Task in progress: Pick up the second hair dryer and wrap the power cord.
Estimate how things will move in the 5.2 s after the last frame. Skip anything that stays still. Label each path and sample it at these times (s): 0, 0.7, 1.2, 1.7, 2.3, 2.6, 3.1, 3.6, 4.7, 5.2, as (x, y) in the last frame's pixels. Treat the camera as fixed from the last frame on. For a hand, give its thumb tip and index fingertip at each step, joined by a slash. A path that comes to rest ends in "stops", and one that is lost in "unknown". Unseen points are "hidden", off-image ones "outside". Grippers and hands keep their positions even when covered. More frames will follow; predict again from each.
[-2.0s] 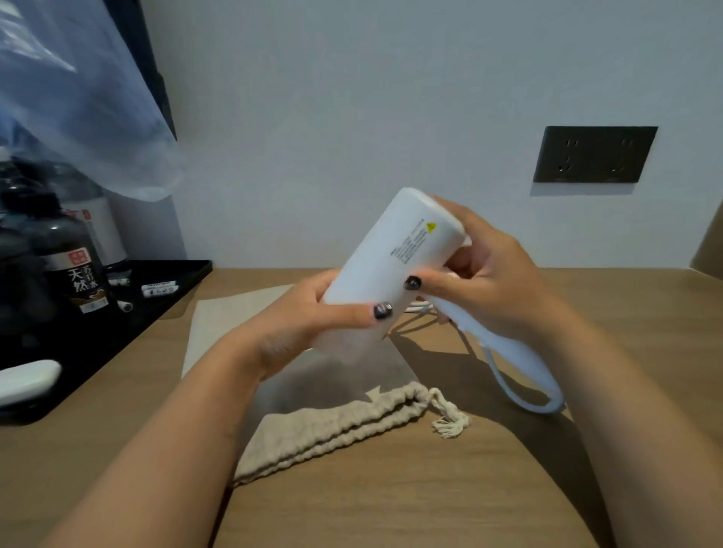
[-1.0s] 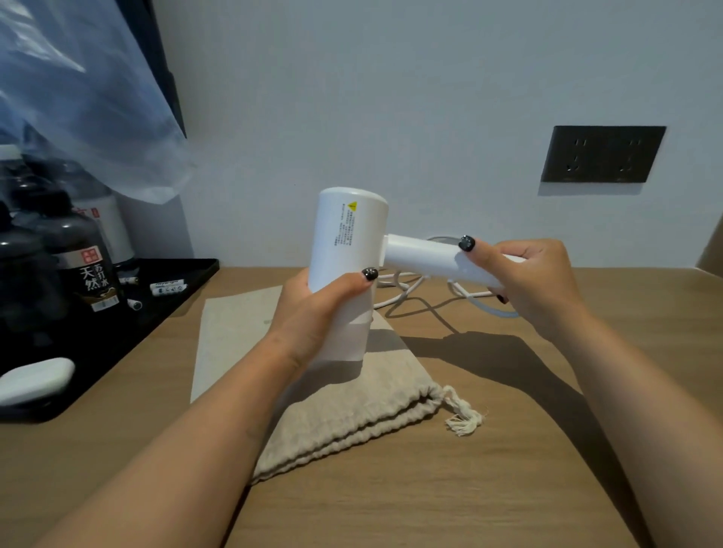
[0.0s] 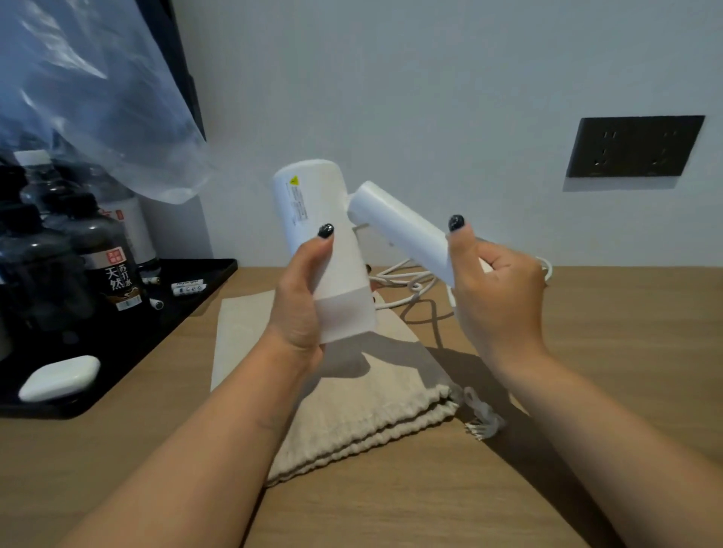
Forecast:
white folding hair dryer with cord: (339, 243) (384, 261) (422, 286) (464, 275) (407, 213) (381, 234) (422, 243) (442, 261) (445, 257) (440, 253)
left hand: (338, 242)/(355, 250) (352, 235)/(363, 238) (382, 272)/(378, 260) (406, 267)/(435, 282) (360, 238)/(406, 241) (371, 244)/(363, 247) (420, 297)/(381, 247) (403, 315)/(406, 248) (425, 315)/(408, 275) (425, 316)/(397, 247)
right hand: (455, 227)/(459, 294) (458, 223)/(460, 276) (502, 205)/(491, 240) (593, 189)/(555, 181) (437, 260)/(415, 277) (407, 332)/(392, 303) (438, 253)/(406, 320) (453, 250)/(410, 297) (480, 292)/(442, 291) (468, 278)/(441, 304)

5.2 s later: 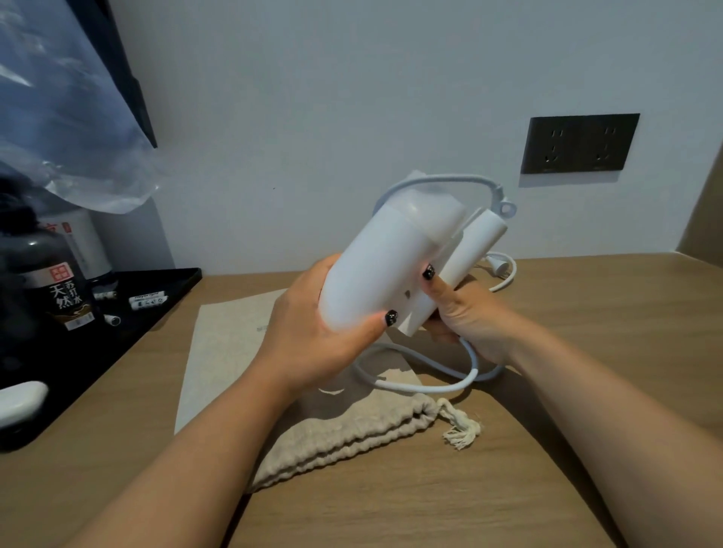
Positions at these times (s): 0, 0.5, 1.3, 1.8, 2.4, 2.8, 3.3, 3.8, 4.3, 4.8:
white folding hair dryer with cord: (398, 254) (390, 246) (388, 261) (413, 252) (400, 235) (375, 234) (365, 231) (389, 253) (403, 257) (400, 265)
left hand: (386, 317)/(357, 250) (382, 306)/(345, 241) (362, 312)/(353, 240) (398, 315)/(384, 279) (387, 308)/(377, 283) (380, 302)/(345, 268) (369, 299)/(324, 244) (363, 317)/(344, 252) (338, 311)/(357, 243) (383, 347)/(373, 301)
right hand: (421, 278)/(404, 304) (407, 252)/(400, 307) (391, 251)/(385, 285) (422, 256)/(403, 260) (417, 269)/(405, 271) (401, 263)/(393, 288) (431, 231)/(387, 290) (429, 227)/(389, 296) (447, 219)/(375, 274) (418, 255)/(396, 275)

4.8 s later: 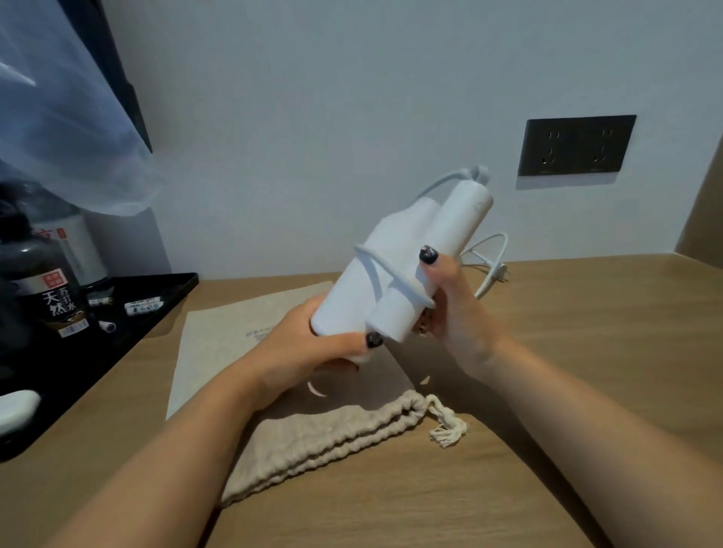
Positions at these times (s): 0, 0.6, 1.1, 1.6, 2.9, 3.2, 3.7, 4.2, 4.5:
white folding hair dryer with cord: (395, 269) (396, 264) (371, 254) (375, 256) (373, 256) (364, 258) (392, 273) (398, 264) (393, 260)
left hand: (379, 353)/(369, 305) (392, 358)/(381, 307) (364, 318)/(325, 287) (356, 323)/(317, 274) (343, 263)/(333, 265) (339, 266)/(322, 268) (383, 313)/(348, 254) (393, 325)/(346, 257) (366, 307)/(367, 286)
right hand: (413, 260)/(391, 279) (424, 276)/(389, 277) (404, 242)/(420, 314) (399, 251)/(387, 311) (403, 281)/(380, 316) (405, 255)/(378, 336) (416, 241)/(370, 291) (402, 249)/(380, 275) (400, 271)/(384, 269)

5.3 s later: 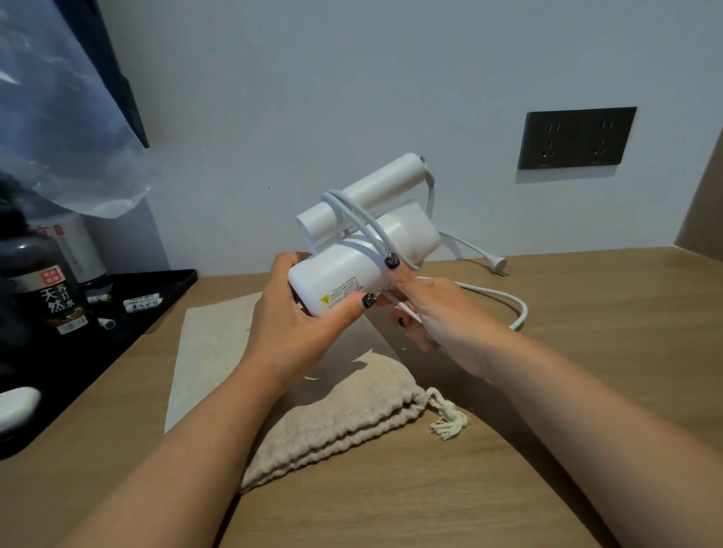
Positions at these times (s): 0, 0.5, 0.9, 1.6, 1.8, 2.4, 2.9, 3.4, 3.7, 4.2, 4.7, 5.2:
white folding hair dryer with cord: (364, 243) (366, 257) (390, 267) (390, 271) (385, 257) (385, 258) (365, 258) (389, 260) (397, 255) (395, 252) (397, 247) (373, 239)
left hand: (363, 301)/(324, 268) (360, 315)/(328, 257) (352, 318)/(345, 253) (365, 321)/(374, 312) (371, 317)/(358, 288) (376, 316)/(341, 267) (359, 312)/(326, 250) (356, 319)/(350, 239) (386, 314)/(336, 240) (346, 282)/(370, 292) (374, 299)/(361, 273) (368, 300)/(331, 262)
right hand: (389, 251)/(372, 308) (386, 288)/(376, 307) (413, 229)/(367, 304) (408, 257)/(396, 290) (405, 242)/(396, 290) (408, 249)/(411, 306) (400, 252)/(399, 323) (399, 240)/(380, 297) (406, 244)/(388, 287) (413, 251)/(392, 284) (417, 238)/(393, 286) (411, 245)/(379, 300)

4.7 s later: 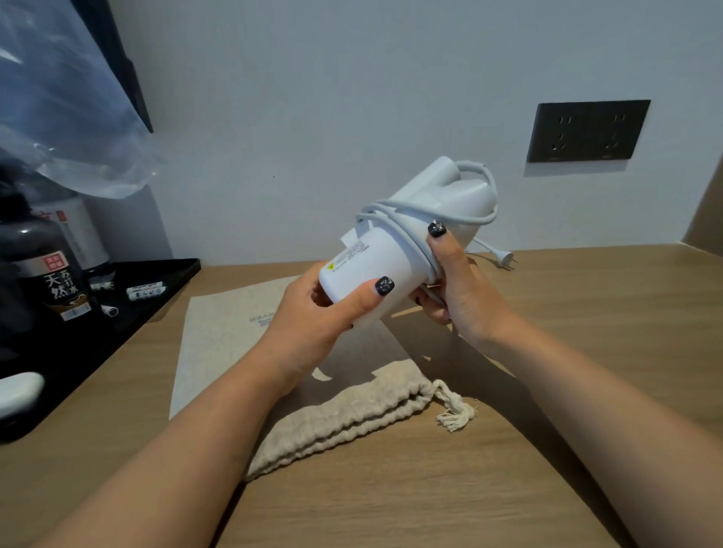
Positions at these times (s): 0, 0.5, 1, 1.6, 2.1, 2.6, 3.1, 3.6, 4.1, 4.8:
white folding hair dryer with cord: (407, 237) (381, 229) (387, 237) (406, 246) (420, 231) (395, 241) (387, 233) (362, 237) (367, 242) (390, 241)
left hand: (384, 289)/(369, 264) (375, 290)/(339, 251) (370, 303)/(338, 237) (338, 294)/(363, 234) (396, 323)/(366, 265) (383, 292)/(376, 290) (377, 282)/(356, 269) (354, 278)/(304, 249) (358, 286)/(310, 242) (354, 289)/(323, 236)
right hand: (428, 228)/(400, 278) (420, 236)/(386, 291) (410, 251)/(387, 298) (450, 210)/(374, 297) (470, 207)/(408, 253) (418, 239)/(426, 287) (424, 236)/(445, 296) (415, 242)/(420, 308) (433, 226)/(419, 295) (397, 230)/(383, 286)

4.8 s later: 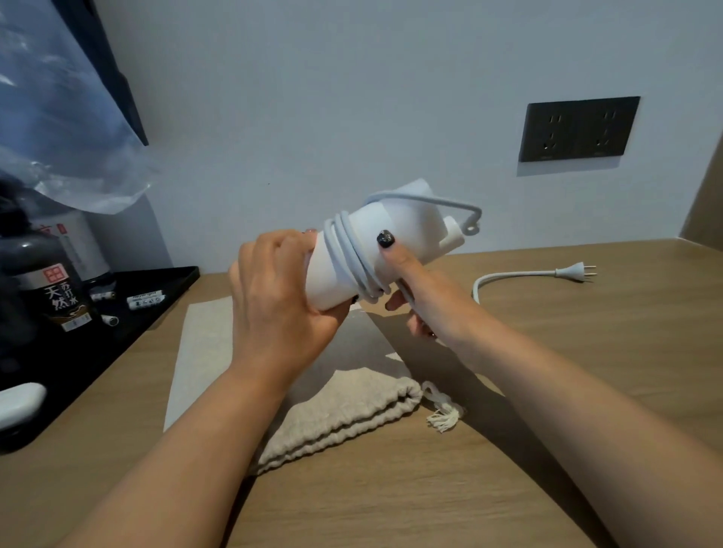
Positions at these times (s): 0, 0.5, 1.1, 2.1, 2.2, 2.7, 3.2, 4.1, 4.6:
white folding hair dryer with cord: (378, 245) (388, 246) (387, 254) (352, 243) (351, 244) (374, 252) (396, 267) (369, 268) (338, 263)
left hand: (345, 294)/(313, 242) (385, 307)/(331, 244) (336, 264)/(364, 265) (350, 283)/(306, 257) (355, 290)/(307, 251) (369, 310)/(332, 251) (362, 316)/(364, 257) (370, 320)/(348, 267) (345, 304)/(310, 240)
right hand: (383, 235)/(374, 290) (397, 250)/(406, 278) (406, 269)/(408, 295) (387, 267)/(388, 300) (388, 272)/(383, 304) (411, 235)/(372, 307) (425, 223)/(388, 288) (397, 253)/(412, 298) (402, 289)/(399, 304)

